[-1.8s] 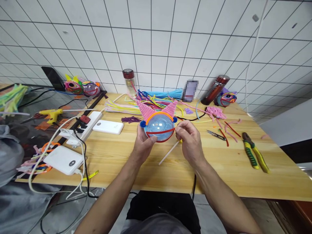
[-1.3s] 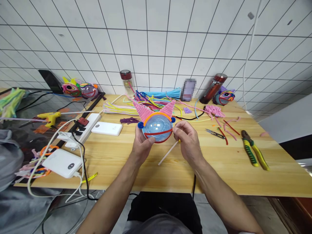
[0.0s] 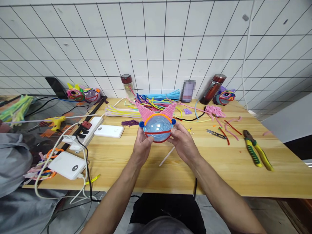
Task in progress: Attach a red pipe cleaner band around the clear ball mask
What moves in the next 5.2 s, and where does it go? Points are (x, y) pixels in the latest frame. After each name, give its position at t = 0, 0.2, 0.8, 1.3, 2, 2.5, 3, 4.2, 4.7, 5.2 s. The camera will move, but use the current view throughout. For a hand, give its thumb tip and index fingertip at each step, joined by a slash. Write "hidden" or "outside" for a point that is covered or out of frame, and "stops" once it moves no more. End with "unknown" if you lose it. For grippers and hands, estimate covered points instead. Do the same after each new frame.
clear ball mask with pink ears: (158, 125) (160, 124) (155, 127) (156, 127) (156, 127) (155, 128) stops
red pipe cleaner band: (158, 133) (160, 131) (152, 138) (153, 137) (152, 138) (152, 139) (150, 138) (150, 135) (148, 133) (152, 137)
small black thread snips: (216, 134) (216, 134) (216, 134) (216, 134) (216, 134) (216, 134) (216, 134) (214, 132) (213, 125) (176, 132)
left hand: (154, 136)/(150, 122) (156, 137)/(146, 120) (157, 135)/(146, 123) (156, 135)/(145, 122) (156, 136)/(147, 122) (160, 137)/(143, 121) (157, 135)/(142, 123) (154, 133)/(143, 122) (150, 130)/(144, 122) (157, 135)/(144, 122)
right hand: (169, 128)/(168, 123) (170, 127)/(170, 120) (160, 134)/(167, 122) (160, 134)/(167, 121) (160, 134)/(166, 122) (159, 135)/(164, 123) (161, 134)/(163, 123) (215, 133)/(214, 133) (210, 126)/(210, 129) (162, 136)/(168, 123)

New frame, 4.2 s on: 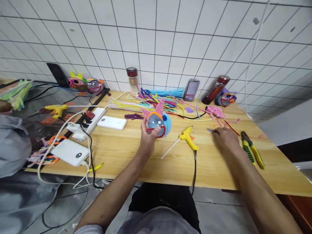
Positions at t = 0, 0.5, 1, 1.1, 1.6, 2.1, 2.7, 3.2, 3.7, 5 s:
clear ball mask with pink ears: (158, 122) (156, 121) (158, 122) (159, 122) (161, 123) (166, 121) (164, 122) (162, 123) (161, 123) (157, 122)
red pipe cleaner band: (155, 129) (153, 126) (157, 130) (158, 131) (160, 133) (166, 130) (163, 132) (161, 132) (159, 133) (154, 130)
small black thread snips: (214, 131) (215, 124) (183, 125) (178, 127) (180, 128) (181, 127) (183, 127) (181, 128) (181, 128) (174, 133)
left hand: (160, 126)/(148, 116) (157, 123)/(149, 116) (164, 128)/(149, 116) (166, 130)/(149, 116) (170, 132)/(151, 116) (157, 126)/(151, 114) (167, 130)/(155, 116) (166, 128)/(150, 116) (166, 130)/(150, 117) (159, 126)/(148, 117)
right hand: (215, 132)/(214, 132) (212, 125)/(211, 128) (168, 129)/(174, 118) (165, 130)/(170, 118) (168, 129)/(172, 119) unknown

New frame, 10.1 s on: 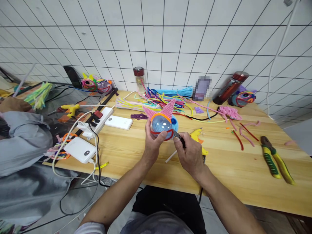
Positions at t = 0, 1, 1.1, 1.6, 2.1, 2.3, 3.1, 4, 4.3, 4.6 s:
clear ball mask with pink ears: (162, 124) (164, 123) (164, 123) (165, 122) (163, 123) (163, 123) (162, 124) (183, 96) (182, 100) (183, 101)
red pipe cleaner band: (161, 133) (165, 131) (166, 131) (167, 129) (163, 131) (162, 132) (162, 137) (181, 109) stops
small black thread snips: (180, 138) (182, 136) (182, 136) (183, 135) (181, 137) (180, 137) (180, 141) (200, 113) (197, 115) (197, 116)
left hand: (166, 130)/(152, 117) (163, 130)/(151, 115) (160, 129)/(151, 115) (160, 128)/(151, 115) (169, 131)/(152, 115) (168, 130)/(153, 116) (168, 135)/(151, 116) (194, 106)/(163, 88) (191, 108)/(166, 92) (192, 109)/(167, 93)
right hand: (176, 137)/(175, 140) (177, 136)/(177, 139) (177, 136)/(177, 139) (178, 135)/(178, 138) (175, 136)/(176, 140) (175, 136)/(176, 140) (176, 140)/(175, 142) (194, 112)/(193, 115) (193, 113)/(191, 116) (193, 115)/(192, 118)

